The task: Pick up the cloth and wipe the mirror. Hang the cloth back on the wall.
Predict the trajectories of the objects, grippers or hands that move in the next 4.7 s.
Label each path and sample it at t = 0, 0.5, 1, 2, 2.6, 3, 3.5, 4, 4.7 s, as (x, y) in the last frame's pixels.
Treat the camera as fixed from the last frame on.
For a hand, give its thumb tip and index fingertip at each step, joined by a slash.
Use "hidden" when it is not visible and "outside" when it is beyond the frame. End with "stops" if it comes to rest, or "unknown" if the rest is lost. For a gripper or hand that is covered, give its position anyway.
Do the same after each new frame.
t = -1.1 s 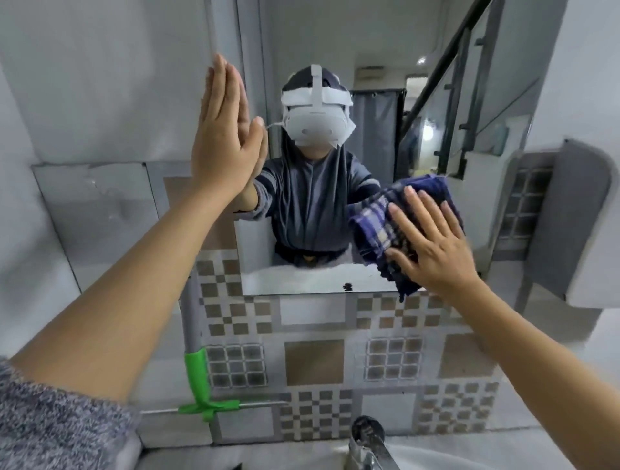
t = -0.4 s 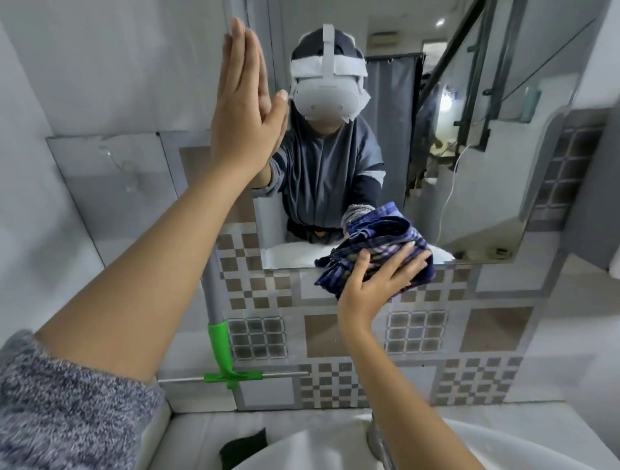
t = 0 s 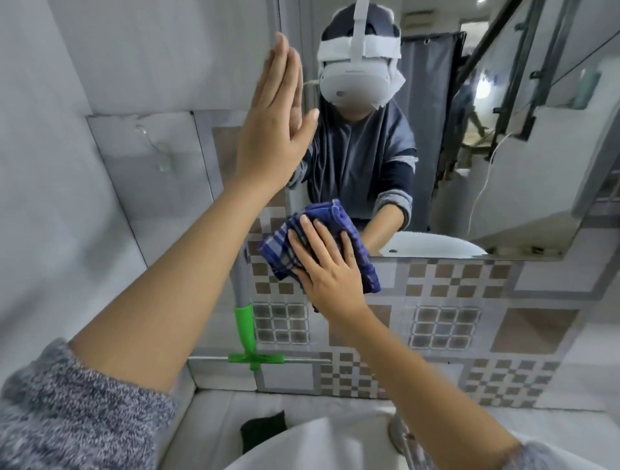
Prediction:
blue plaid cloth: (318, 248) (339, 254) (339, 258) (356, 359) (340, 428) (213, 267) (170, 170) (166, 189) (150, 190)
left hand: (312, 106)/(288, 52) (295, 246)/(291, 234) (291, 248)/(292, 244) (312, 380)/(312, 368) (298, 383)/(301, 359) (156, 210)/(160, 196) (112, 112)/(125, 103) (121, 136)/(129, 128) (124, 165)/(124, 139)
right hand: (298, 260)/(295, 229) (318, 263)/(307, 236) (315, 271)/(309, 238) (369, 298)/(360, 286) (341, 335)/(323, 331) (216, 197)/(219, 186) (173, 106)/(166, 110) (179, 137)/(172, 144) (142, 157)/(153, 138)

